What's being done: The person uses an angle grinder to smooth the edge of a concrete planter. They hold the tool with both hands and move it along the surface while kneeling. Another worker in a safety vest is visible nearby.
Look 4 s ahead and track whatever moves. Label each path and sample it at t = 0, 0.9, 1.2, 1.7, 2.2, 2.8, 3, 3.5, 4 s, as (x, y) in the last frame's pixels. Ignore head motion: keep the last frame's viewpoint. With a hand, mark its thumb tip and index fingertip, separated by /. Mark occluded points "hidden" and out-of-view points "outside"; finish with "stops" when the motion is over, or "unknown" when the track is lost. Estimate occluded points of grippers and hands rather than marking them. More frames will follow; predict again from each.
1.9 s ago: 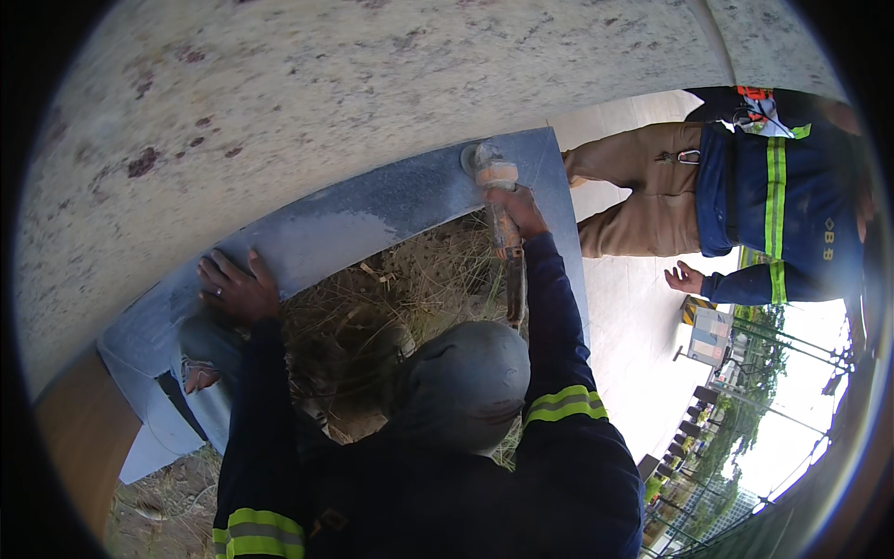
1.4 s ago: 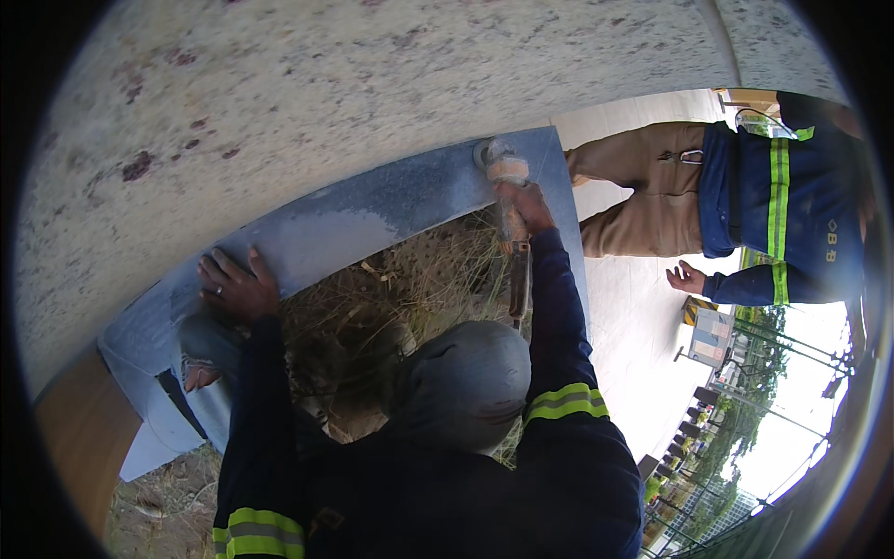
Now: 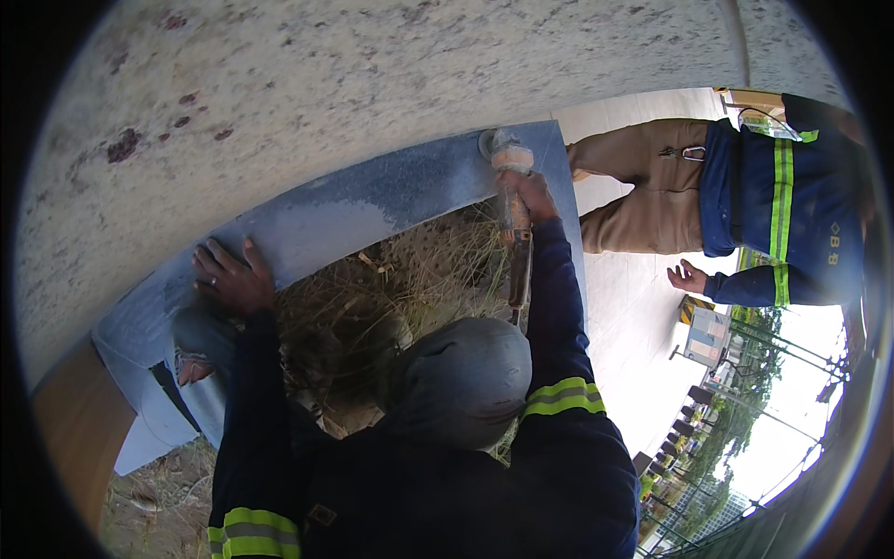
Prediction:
orange angle grinder: (513, 172) (493, 180) (490, 179) (489, 179) (477, 185) stops
right hand: (501, 176)/(501, 177) (482, 186)/(484, 185) (479, 187)/(481, 186) (478, 188)/(480, 186) (467, 196)/(470, 190) (466, 193)/(469, 189) (470, 193)/(474, 189) (473, 189)/(476, 188) (466, 193)/(471, 190)

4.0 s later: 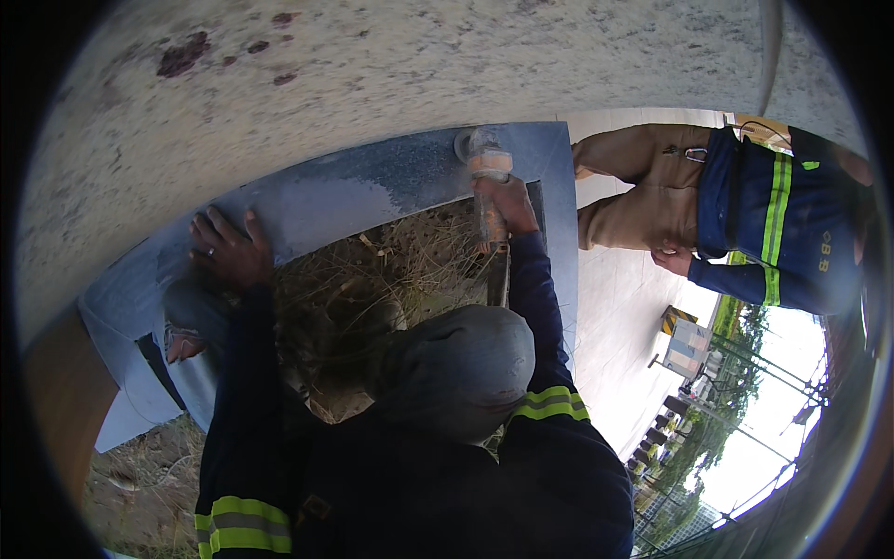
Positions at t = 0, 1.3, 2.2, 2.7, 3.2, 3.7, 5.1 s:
orange angle grinder: (490, 175) (482, 178) (487, 170) (488, 170) (464, 177) stops
right hand: (475, 184)/(479, 181) (469, 185)/(473, 182) (473, 178)/(476, 175) (476, 178)/(478, 176) (452, 186)/(456, 181) stops

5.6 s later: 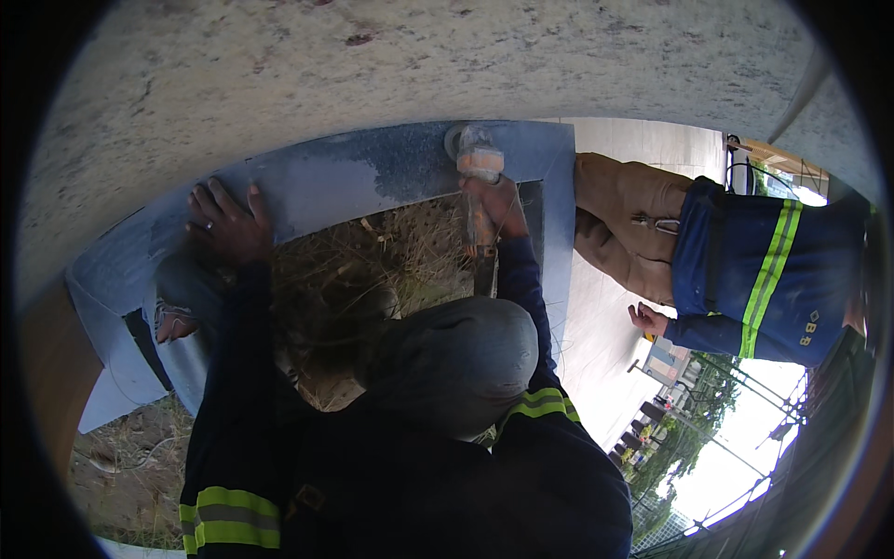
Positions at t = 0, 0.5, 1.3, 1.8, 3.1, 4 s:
right hand: (464, 183)/(470, 179) (457, 182)/(463, 178) (454, 182)/(459, 176) (457, 180)/(462, 177) (473, 174)/(478, 171) (480, 170)/(483, 165)

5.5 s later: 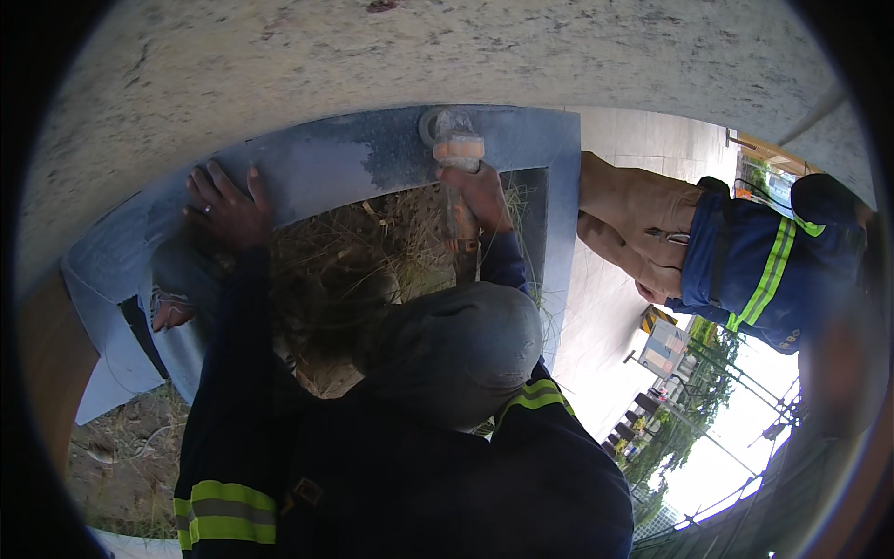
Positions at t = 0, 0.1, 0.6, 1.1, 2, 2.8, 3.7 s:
orange angle grinder: (458, 162) (463, 159) (466, 155) (460, 155) (460, 158) (481, 159) (448, 162)
right hand: (443, 172)/(449, 167) (447, 169)/(452, 166) (451, 163)/(458, 162) (447, 164)/(451, 160) (445, 166)/(450, 165) (464, 162)/(468, 165) (431, 173)/(437, 168)

